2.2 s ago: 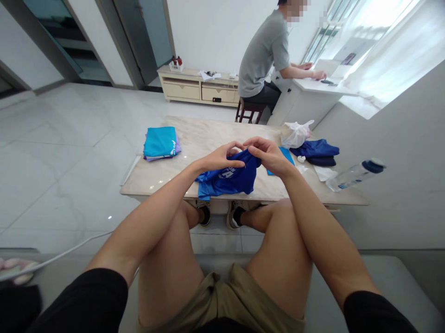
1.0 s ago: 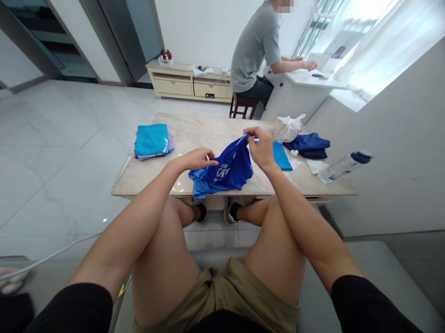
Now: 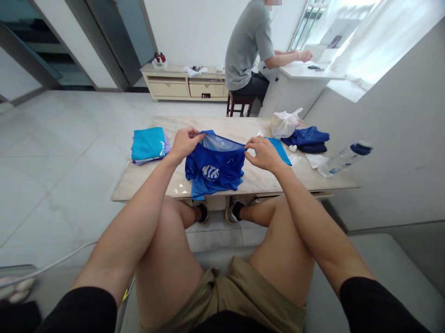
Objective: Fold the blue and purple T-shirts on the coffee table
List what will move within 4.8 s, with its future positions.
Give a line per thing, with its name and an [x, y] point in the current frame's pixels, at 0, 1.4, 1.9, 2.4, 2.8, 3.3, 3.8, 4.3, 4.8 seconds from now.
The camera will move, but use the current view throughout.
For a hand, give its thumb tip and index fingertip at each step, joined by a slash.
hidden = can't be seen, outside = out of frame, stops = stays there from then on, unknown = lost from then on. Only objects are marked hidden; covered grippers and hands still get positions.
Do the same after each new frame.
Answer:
blue Yantai Marathon T-shirt: [216, 166] [223, 138] [223, 85] [223, 152] [223, 178] [215, 178] [215, 182] [215, 174] [213, 179]
left hand: [208, 134]/[200, 138] [158, 119]/[141, 102] unknown
right hand: [245, 152]/[241, 152] [290, 65]/[299, 64] outside [317, 108]/[311, 113] [288, 149]/[281, 149] [236, 166]/[236, 159] [235, 174]/[237, 165] [233, 158]/[237, 152] [233, 166]/[236, 159]

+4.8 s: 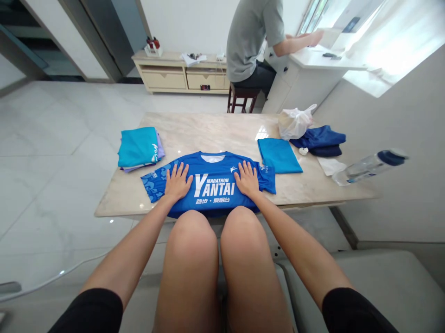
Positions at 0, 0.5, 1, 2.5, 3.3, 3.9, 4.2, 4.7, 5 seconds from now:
blue Yantai Marathon T-shirt: [213, 187] [204, 188] [190, 185] [213, 178] [214, 179] [212, 181] stops
left hand: [191, 175]/[187, 164] [178, 175]/[171, 166] [156, 162]/[140, 155] [188, 152]/[186, 147] [179, 190]/[177, 181] [151, 176]/[148, 166] [150, 176]/[151, 168] stops
right hand: [236, 172]/[239, 163] [224, 172]/[227, 162] [207, 165]/[211, 155] [239, 153]/[242, 145] [266, 169]/[263, 166] [267, 150]/[270, 152] [268, 146]/[272, 145] [245, 137]/[243, 139] [234, 163]/[235, 155]

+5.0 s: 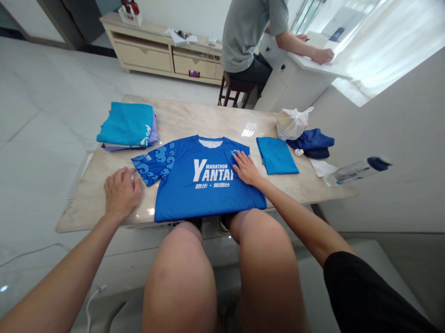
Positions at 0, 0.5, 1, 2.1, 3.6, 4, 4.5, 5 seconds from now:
left hand: [138, 178]/[135, 169] [136, 178]/[134, 169] [145, 161]/[141, 170] [181, 163]/[184, 157] [190, 163]/[192, 156] [181, 148]/[173, 140] [188, 165]/[185, 162] [183, 139]/[178, 137]
right hand: [235, 163]/[234, 154] [260, 177]/[261, 166] [259, 177]/[258, 171] [258, 178]/[257, 173] [260, 176]/[257, 172] [241, 153]/[241, 143] [243, 162]/[243, 158] [245, 143]/[246, 141]

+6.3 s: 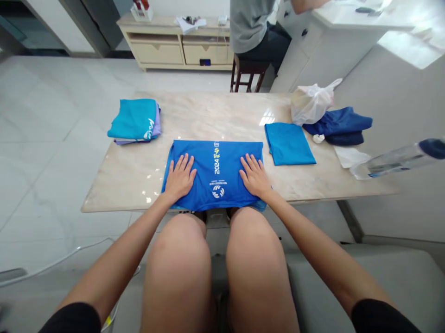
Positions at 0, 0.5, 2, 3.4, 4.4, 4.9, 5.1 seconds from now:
blue Yantai Marathon T-shirt: [216, 174] [212, 151] [214, 155] [208, 154] [209, 154] [204, 152] [202, 155]
left hand: [195, 169]/[194, 157] [186, 149]/[185, 141] [191, 167]/[191, 164] [181, 169]/[177, 165] [177, 168]/[178, 170] [210, 172]/[211, 172] [241, 177]/[236, 176]
right hand: [241, 171]/[240, 158] [259, 142]/[255, 137] [261, 145]/[257, 145] [269, 168]/[265, 167] [229, 177]/[227, 177] [258, 149]/[255, 151] [266, 156]/[263, 158]

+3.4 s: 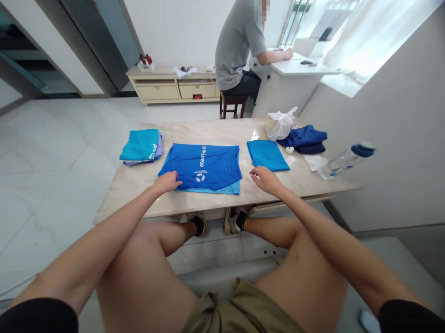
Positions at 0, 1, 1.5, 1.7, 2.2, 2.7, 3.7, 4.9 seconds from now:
blue Yantai Marathon T-shirt: [203, 168] [203, 168] [200, 166] [198, 168] [201, 168] [214, 182] [200, 185] [200, 186]
left hand: [181, 182]/[177, 179] [178, 181]/[179, 183] [205, 181]/[206, 182] [231, 184]/[227, 184] [233, 188]/[230, 186] [252, 195]/[251, 198] [202, 190]/[199, 186] [178, 194]/[179, 199]
right hand: [253, 175]/[250, 175] [221, 186]/[220, 186] [243, 161]/[242, 163] [250, 166]/[248, 168] [250, 169]/[250, 172] [246, 167]/[249, 171] [208, 151]/[209, 154] [201, 152]/[200, 156]

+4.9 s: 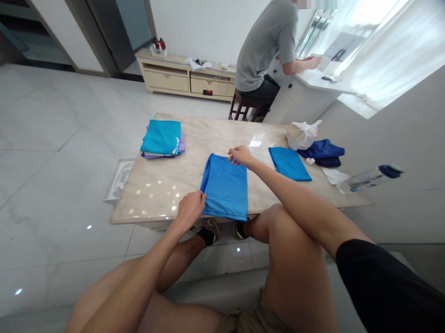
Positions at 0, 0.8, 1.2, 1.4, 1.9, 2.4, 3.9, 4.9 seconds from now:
blue Yantai Marathon T-shirt: [226, 188] [223, 188] [221, 189] [220, 189] [221, 196] [223, 196] [229, 192] [221, 184]
left hand: [204, 194]/[202, 200] [203, 195]/[198, 193] [199, 193]/[199, 191] [196, 186]/[196, 184] [202, 204]/[197, 204] [215, 189]/[200, 196] [201, 175]/[199, 173] [213, 192]/[208, 190]
right hand: [230, 152]/[228, 156] [239, 162]/[240, 163] [240, 162]/[241, 168] [241, 161]/[244, 169] [258, 173]/[258, 180] [239, 189]/[243, 193] [255, 184]/[261, 181] [240, 184]/[245, 191]

